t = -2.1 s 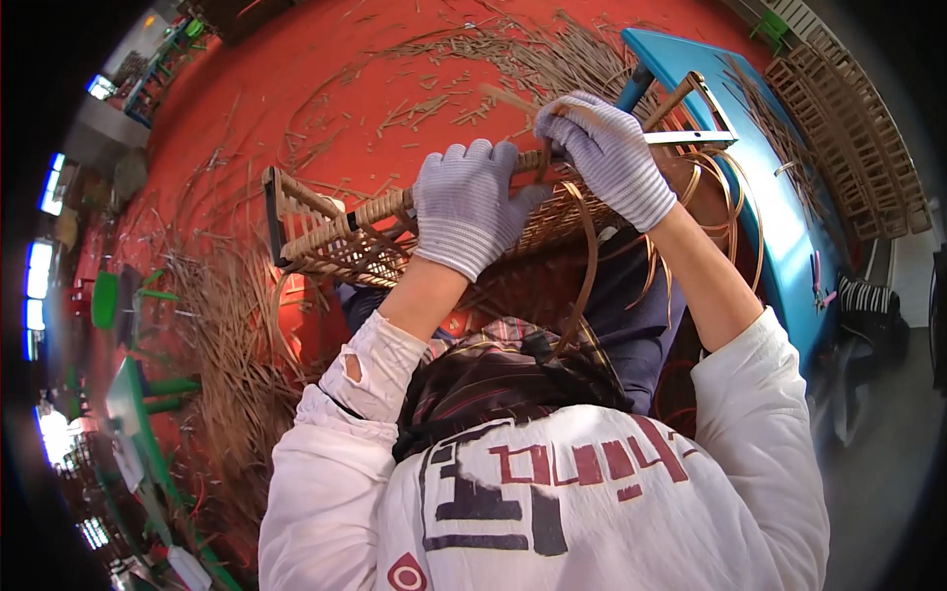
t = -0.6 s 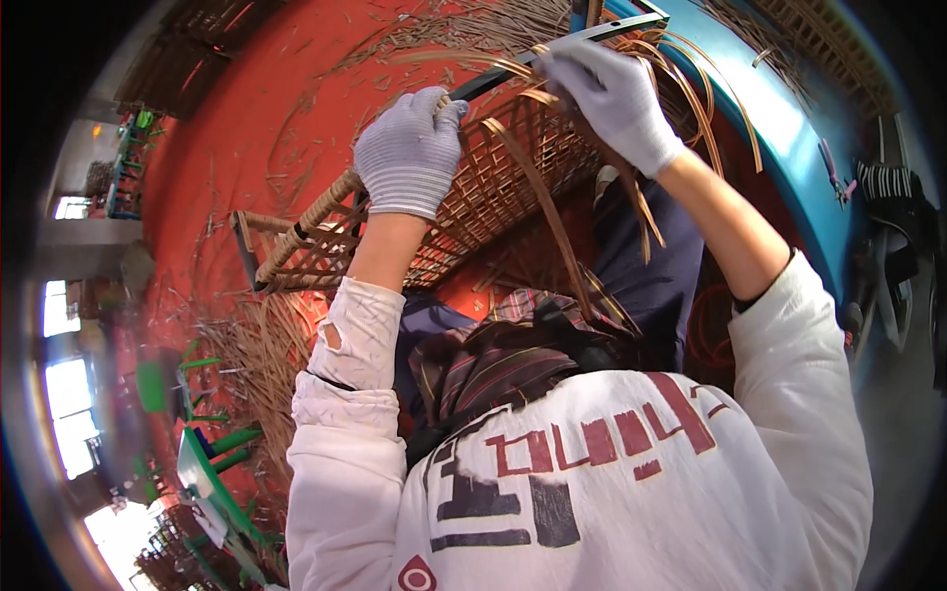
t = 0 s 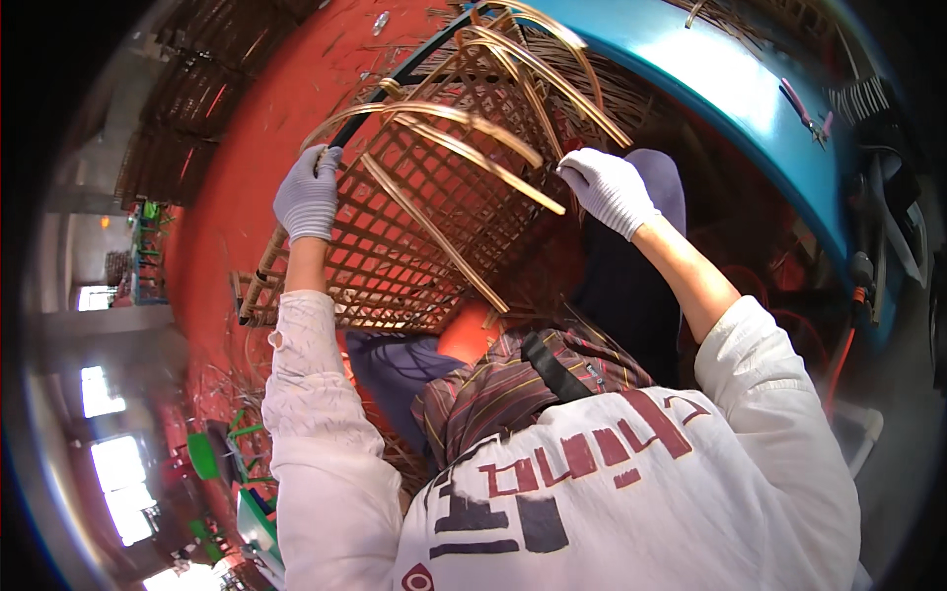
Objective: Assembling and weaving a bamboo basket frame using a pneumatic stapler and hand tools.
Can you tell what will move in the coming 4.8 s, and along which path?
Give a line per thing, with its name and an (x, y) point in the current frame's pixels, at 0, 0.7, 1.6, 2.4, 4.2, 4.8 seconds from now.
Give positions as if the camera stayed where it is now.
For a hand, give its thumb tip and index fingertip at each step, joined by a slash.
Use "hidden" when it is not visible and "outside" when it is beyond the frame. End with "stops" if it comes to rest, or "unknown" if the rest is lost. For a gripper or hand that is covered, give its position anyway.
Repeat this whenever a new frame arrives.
woven basket frame with metal rim: (429, 207) (427, 176) (403, 186) (398, 196) (412, 199) (414, 199)
left hand: (336, 147)/(326, 149) (330, 145)/(321, 143) (338, 134)/(331, 143) (332, 120)/(321, 128) (328, 110)/(321, 116) (327, 107)/(321, 115)
right hand: (565, 171)/(566, 168) (510, 277)/(517, 273) (503, 281)/(505, 271) (466, 235)/(458, 224) (504, 262)/(498, 259) (506, 261)/(507, 254)

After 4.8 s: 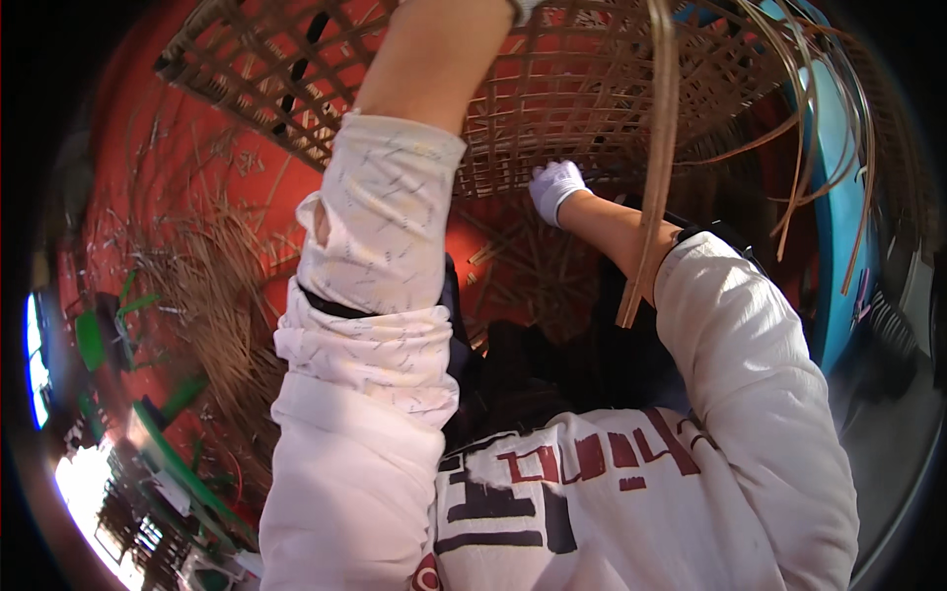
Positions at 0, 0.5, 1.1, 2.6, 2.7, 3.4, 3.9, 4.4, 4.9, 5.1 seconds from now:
woven basket frame with metal rim: (518, 89) (531, 104) (548, 102) (570, 71) (581, 87) (628, 47) (619, 59) (606, 75) (658, 64) (675, 60)
left hand: outside outside outside outside outside outside outside (642, 1)/outside outside outside
right hand: (546, 199)/(545, 189) (552, 238)/(552, 227) (638, 178)/(630, 164) (661, 96)/(666, 77) (674, 98)/(674, 75) (703, 22)/(691, 3) (674, 50)/(674, 26) (619, 21)/(603, 18) (746, 104)/(758, 90) (773, 98)/(737, 81)

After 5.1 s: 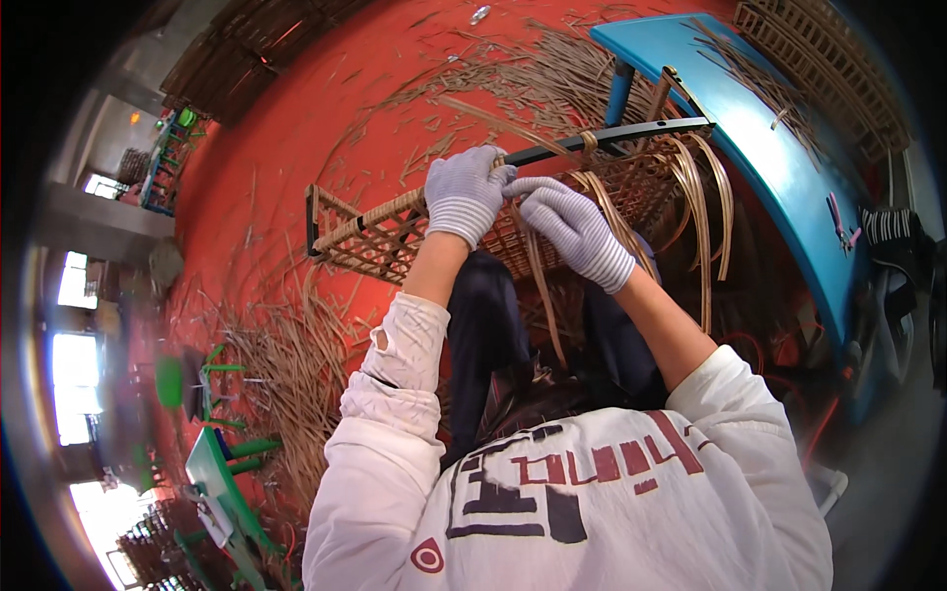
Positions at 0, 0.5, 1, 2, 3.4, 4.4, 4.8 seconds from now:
right hand: (526, 211)/(520, 210) (527, 220)/(514, 207) (496, 220)/(492, 209) (471, 71)/(472, 93) (688, 161)/(657, 220) (533, 176)/(535, 199) (538, 155)/(530, 136)

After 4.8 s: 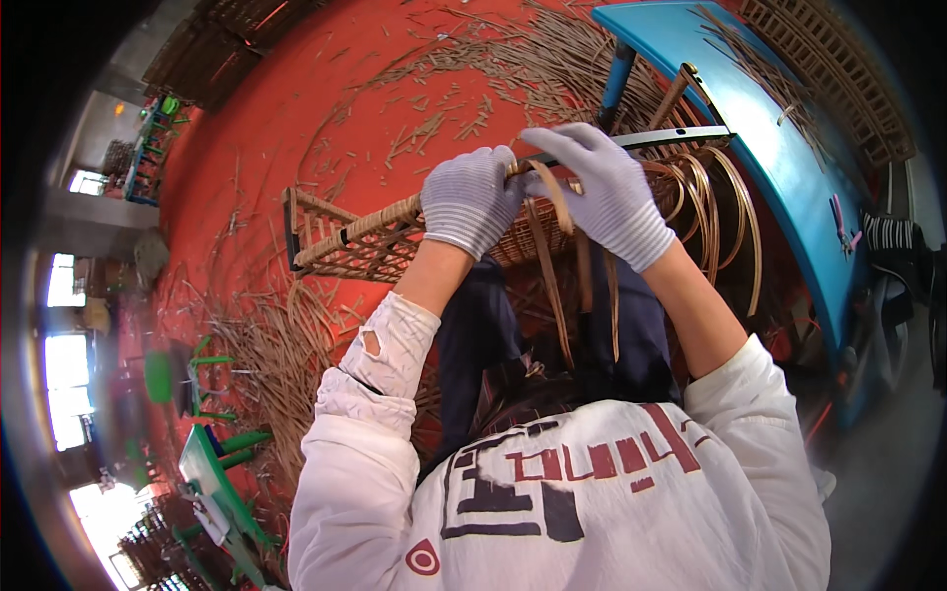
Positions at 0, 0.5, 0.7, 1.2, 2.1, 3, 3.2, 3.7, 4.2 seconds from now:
woven basket frame with metal rim: (511, 214) (511, 215) (516, 210) (512, 217) (501, 217) (517, 219) (509, 212) (509, 208) (547, 189)
left hand: (527, 180)/(498, 172) (536, 180)/(503, 163) (530, 174)/(510, 150) (529, 173)/(520, 160) (522, 165)/(519, 146) (540, 157)/(527, 149) (540, 138)/(527, 143) (522, 124)/(507, 137) (480, 118)/(467, 132)
right hand: (542, 161)/(534, 139) (498, 127)/(515, 127) (495, 141)/(519, 142) (537, 122)/(534, 110) (533, 177)/(540, 175) (569, 152)/(557, 174) (610, 173)/(597, 191) (681, 213)/(665, 218) (838, 307)/(835, 307)

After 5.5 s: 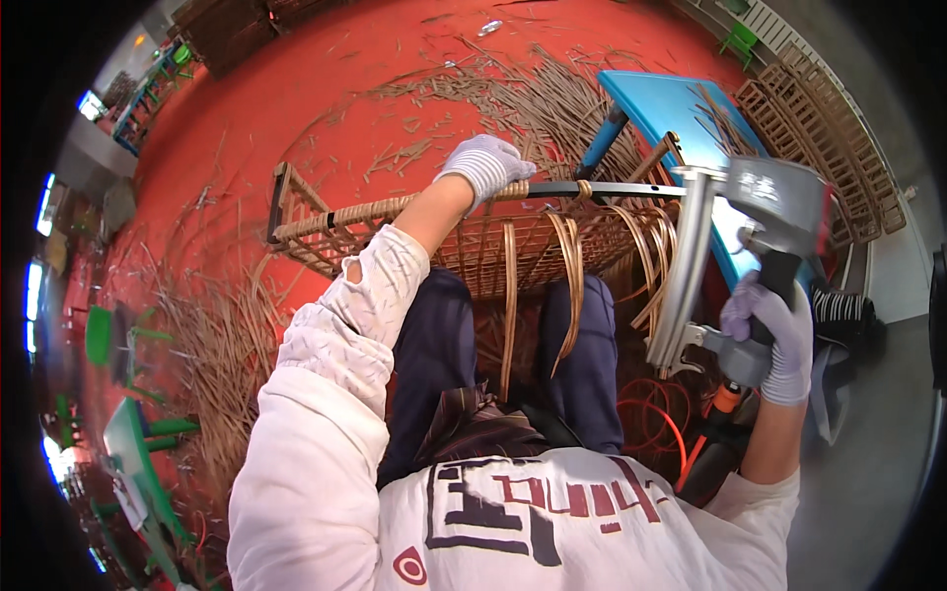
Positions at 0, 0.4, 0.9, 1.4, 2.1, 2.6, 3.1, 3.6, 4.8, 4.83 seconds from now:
woven basket frame with metal rim: (488, 236) (494, 243) (486, 239) (486, 241) (505, 246) (522, 232) (527, 228) (501, 228) (469, 219) (469, 219)
grey pneumatic stapler: (743, 248) (609, 196) (578, 193) (588, 193) (781, 321) (787, 414) stops
pink-handled snips: (818, 281) (818, 281) (818, 281) (818, 281) (818, 281) (818, 281) (791, 294) (791, 238) (616, 281) (618, 276)
left hand: (536, 167)/(512, 177) (543, 171)/(516, 168) (543, 171)/(520, 166) (543, 166)/(519, 167) (511, 159)/(489, 169) (476, 145)/(460, 162) (496, 158)/(474, 172) (483, 131)/(483, 149) (546, 302)/(544, 292) (545, 301)/(543, 294)
right hand: (752, 287)/(745, 277) (629, 227)/(639, 243) (611, 208)/(626, 234) (608, 213)/(624, 226) (762, 344)/(773, 336) (790, 352)/(798, 348) (791, 314)/(792, 312) (790, 239)/(780, 242) (603, 293)/(588, 234) (592, 306)/(580, 228)

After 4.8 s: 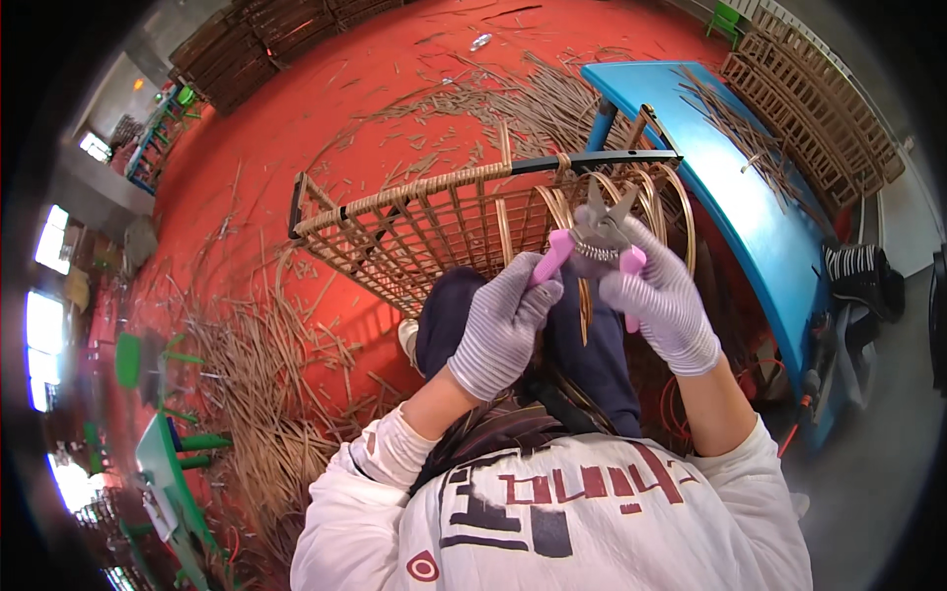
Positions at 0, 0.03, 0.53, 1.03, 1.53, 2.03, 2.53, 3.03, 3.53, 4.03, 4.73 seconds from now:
pink-handled snips: (596, 251) (598, 248) (681, 140) (557, 158) (555, 160) (548, 159) (621, 120) (790, 277) stops
left hand: (561, 293)/(557, 285) (560, 293)/(557, 287) (496, 162)/(493, 152) (519, 140)/(506, 141) (521, 137)/(505, 136) (519, 138)/(503, 136) (491, 122)/(482, 116) (465, 169)/(471, 156) (484, 150)/(472, 161) (486, 144)/(470, 168) (493, 165)/(484, 176)
right hand: (605, 275)/(587, 225) (596, 287)/(579, 221) (648, 175)/(637, 151) (570, 178)/(576, 140) (574, 182)/(578, 144) (559, 189)/(564, 143) (621, 142)/(641, 120) (782, 212)/(800, 206) (504, 252)/(477, 241) (511, 222)/(496, 207) (519, 100)/(509, 123)

